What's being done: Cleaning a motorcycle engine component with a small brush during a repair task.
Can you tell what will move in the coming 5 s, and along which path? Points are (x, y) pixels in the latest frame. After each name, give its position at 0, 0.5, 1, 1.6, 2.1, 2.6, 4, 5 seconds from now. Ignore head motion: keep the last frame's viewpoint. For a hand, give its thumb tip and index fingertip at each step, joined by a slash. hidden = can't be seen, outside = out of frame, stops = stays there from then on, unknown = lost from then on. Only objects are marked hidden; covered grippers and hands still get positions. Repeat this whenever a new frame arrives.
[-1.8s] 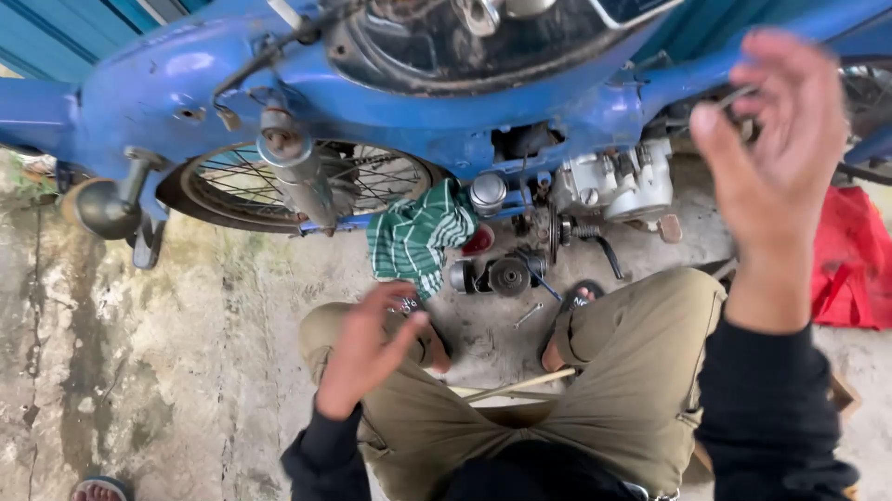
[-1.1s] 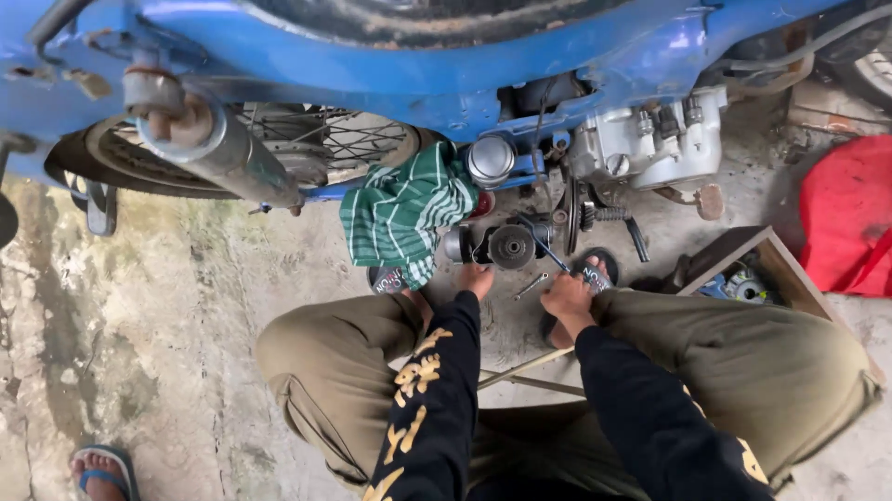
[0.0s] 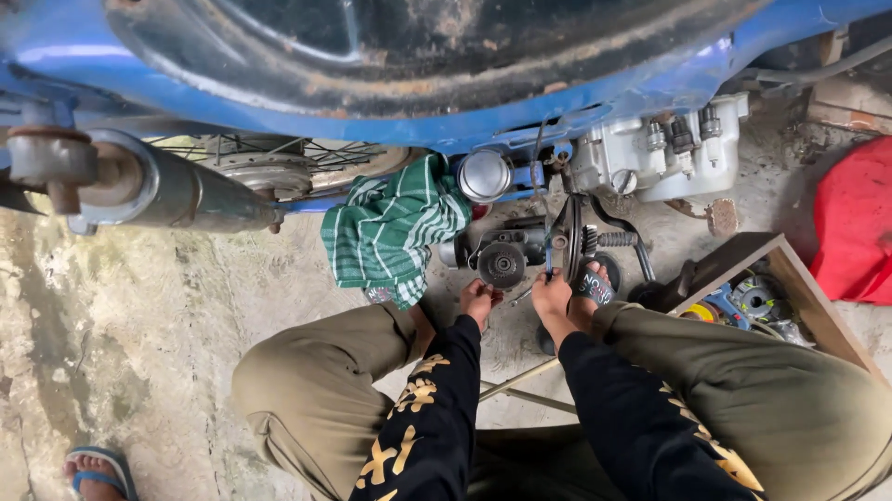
blue toothbrush: (549, 259) (545, 251) (548, 240) (544, 231) (472, 227) hidden outside (612, 427)
grey metal engine component with round disc: (454, 252) (454, 252) (456, 235) (450, 236) (471, 265) outside hidden hidden
left hand: (499, 282)/(502, 287) (509, 269)/(507, 273) (466, 240)/(442, 243) (459, 239)/(441, 245) (473, 194)/(453, 200) (515, 265)/(552, 190) (446, 254)/(518, 237) (476, 271)/(512, 271)
right hand: (544, 271)/(548, 273) (539, 267)/(544, 268) (545, 255)/(546, 263) (539, 243)/(541, 252) (494, 198)/(488, 225) outside/(805, 259) (585, 308)/(609, 288) (615, 271)/(629, 270)

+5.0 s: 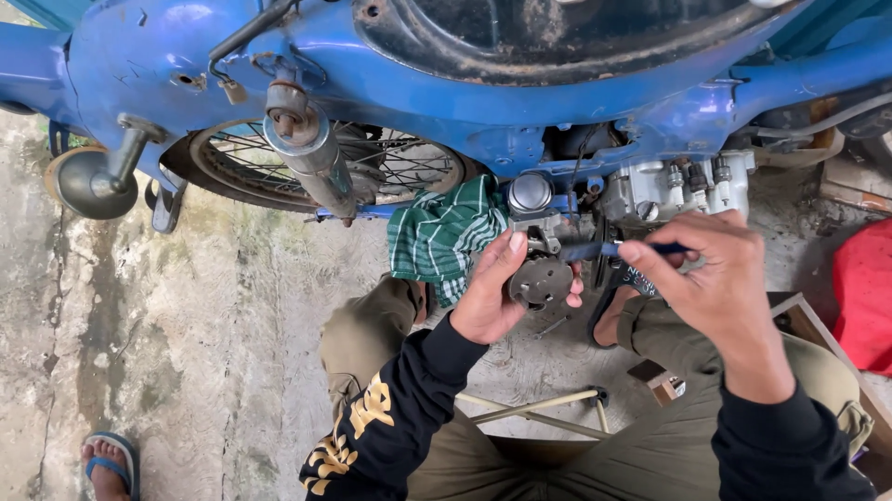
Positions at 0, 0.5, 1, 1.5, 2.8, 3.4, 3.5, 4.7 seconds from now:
blue toothbrush: (616, 249) (634, 246) (641, 244) (642, 241) (623, 251) (616, 259) (582, 291) (588, 297)
grey metal engine component with round disc: (541, 269) (555, 269) (553, 250) (555, 248) (553, 253) (546, 260) (543, 257) (533, 257)
left hand: (523, 238)/(548, 248) (549, 263)/(574, 233) (570, 263)/(558, 214) (578, 273)/(551, 211) (589, 298)/(556, 215) (534, 243)/(557, 245) (532, 242)/(565, 232) (496, 242)/(549, 220)
right hand: (626, 247)/(637, 255) (643, 244)/(645, 245) (646, 243)/(678, 245) (640, 242)/(663, 239) (629, 248)/(642, 249) (620, 261)/(641, 256) (585, 303)/(605, 289) (591, 307)/(614, 295)

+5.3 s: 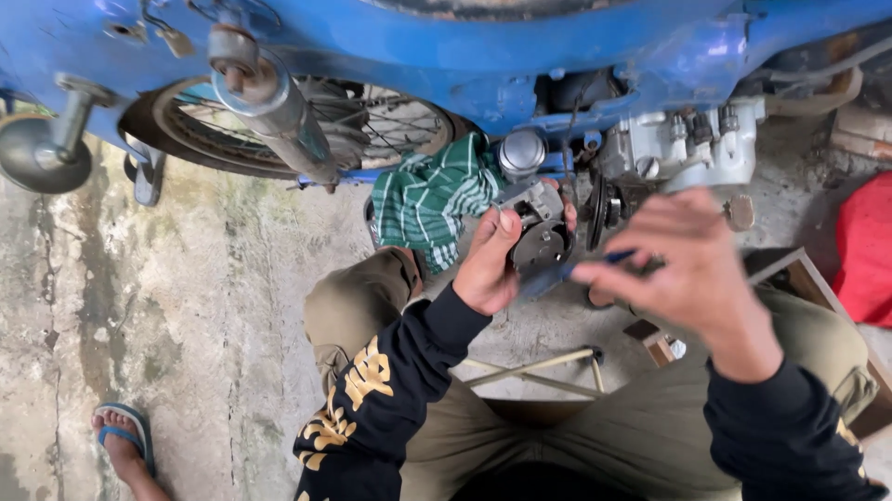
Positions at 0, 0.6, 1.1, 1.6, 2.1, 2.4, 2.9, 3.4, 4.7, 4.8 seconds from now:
blue toothbrush: (574, 267) (581, 266) (600, 237) (611, 235) (575, 274) (620, 222) (604, 228) (621, 218) (623, 225) (615, 226)
grey metal engine component with round disc: (537, 228) (539, 231) (539, 226) (536, 233) (536, 234) (543, 240) (523, 228) (518, 223) (526, 215) (524, 211)
left hand: (507, 215)/(560, 194) (510, 208)/(561, 187) (510, 203)/(559, 185) (510, 208)/(556, 194) (517, 224)/(559, 200) (553, 246)/(567, 201) (535, 237)/(545, 187) (514, 214)/(535, 183) (537, 232)/(534, 171) (535, 225)/(534, 166)
right hand: (579, 276)/(603, 261) (579, 263)/(613, 263) (598, 241)/(628, 241) (611, 235)/(648, 242) (578, 279)/(609, 271) (629, 222)/(637, 246) (615, 222)/(624, 256) (637, 219)/(638, 250) (635, 235)/(641, 226) (626, 234)/(634, 229)

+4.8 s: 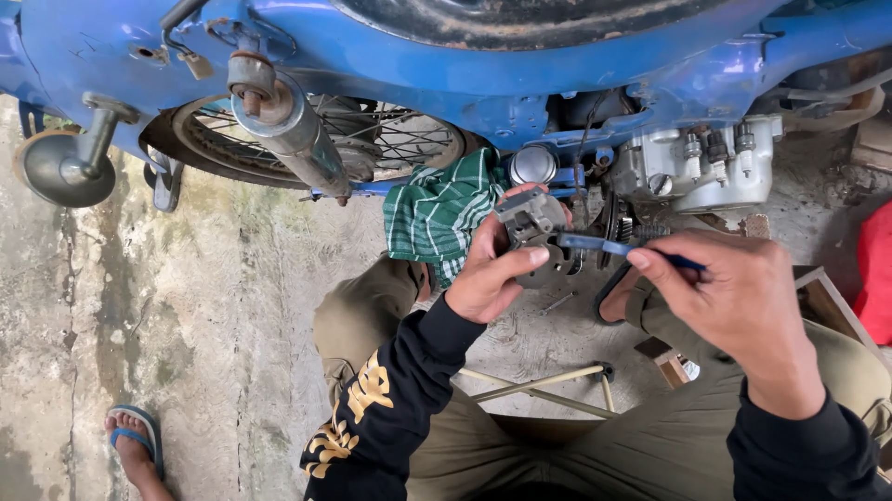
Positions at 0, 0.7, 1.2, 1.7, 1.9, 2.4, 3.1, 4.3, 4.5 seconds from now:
blue toothbrush: (624, 250) (617, 264) (604, 265) (649, 269) (655, 231) (618, 275) (611, 264) (589, 287) (638, 245)
grey metal engine component with round disc: (532, 234) (535, 243) (547, 244) (529, 232) (513, 228) (528, 248) (520, 241) (525, 241) (531, 251)
left hand: (543, 249)/(543, 189) (542, 245)/(562, 199) (582, 273)/(560, 199) (571, 244)/(532, 178) (515, 230)/(525, 174) (510, 231)/(561, 196) (489, 205)/(537, 202) (492, 200)/(556, 203) (500, 205)/(573, 206)
right hand: (635, 259)/(644, 254) (631, 266)/(623, 286) (610, 274)/(625, 298) (668, 272)/(669, 272) (667, 242)/(669, 249) (627, 279)/(609, 300) (628, 273)/(633, 285) (602, 302)/(608, 306) (653, 267)/(666, 258)

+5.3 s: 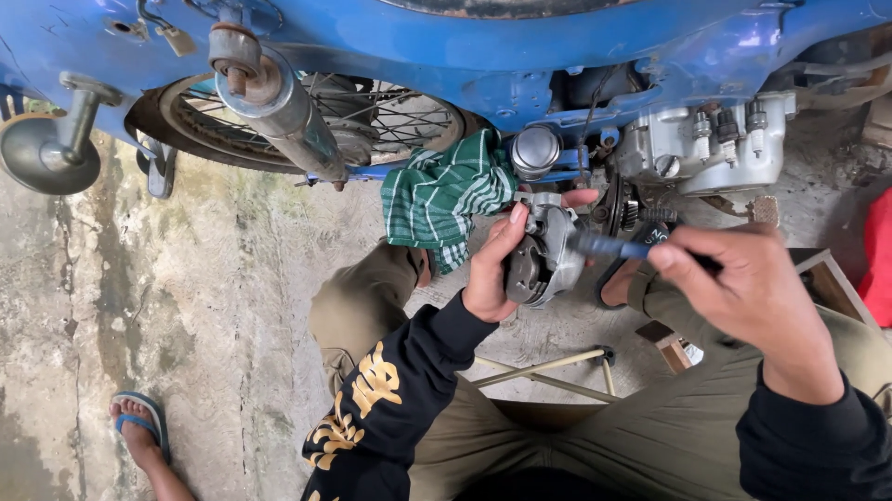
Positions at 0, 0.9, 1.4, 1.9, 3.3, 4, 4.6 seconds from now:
blue toothbrush: (638, 250) (642, 263) (601, 263) (601, 264) (671, 235) (668, 242) (592, 279)
grey metal engine component with round disc: (544, 250) (550, 280) (540, 253) (540, 265) (621, 229) (618, 230) (568, 255)
left hand: (525, 207)/(584, 199) (550, 243)/(519, 272) (515, 187)/(564, 209) (514, 212)/(565, 213) (582, 252)/(584, 271) (576, 243)/(590, 254) (532, 195)/(593, 191)
right hand: (655, 261)/(665, 285) (664, 263)/(658, 288) (617, 270)/(609, 266) (561, 310)/(566, 227) (594, 287)/(637, 173) (590, 288)/(634, 174) (562, 305)/(583, 221)

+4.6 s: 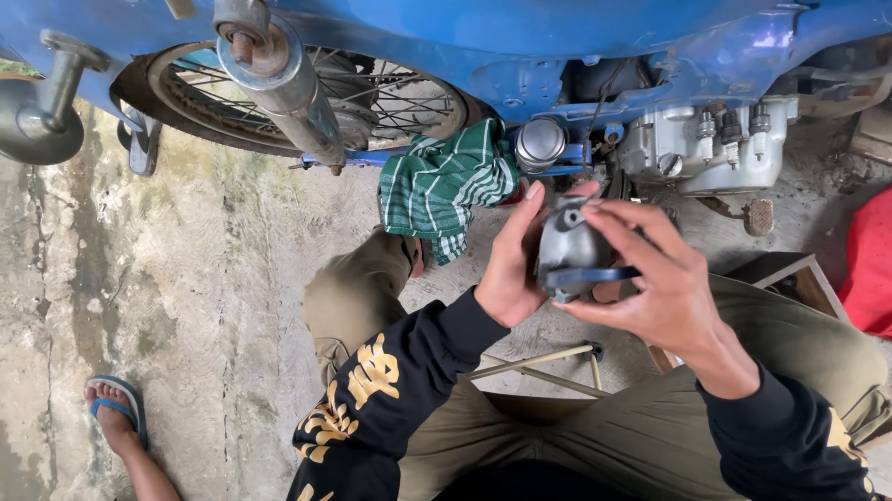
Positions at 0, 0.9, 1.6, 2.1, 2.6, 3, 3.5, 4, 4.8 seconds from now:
blue toothbrush: (596, 274) (588, 271) (670, 212) (632, 243) (642, 243) (633, 242) (610, 269) (622, 254) (602, 265)
grey metal engine component with round disc: (573, 249) (571, 253) (548, 240) (558, 264) (557, 263) (563, 276) (557, 252) (552, 247) (546, 247)
left hand: (539, 187)/(600, 185) (549, 205)/(591, 191) (540, 204)/(587, 186) (585, 290)/(599, 219) (583, 291)/(582, 206) (588, 294)/(586, 217) (572, 278)/(564, 196) (570, 267)/(550, 190) (566, 269)/(547, 188)
right hand: (563, 300)/(591, 215) (557, 298)/(585, 216) (682, 217)/(671, 231) (641, 251)/(644, 245) (652, 239)/(651, 270) (643, 241)/(646, 271) (616, 269)/(625, 277) (627, 255)/(639, 257) (608, 267)/(625, 276)

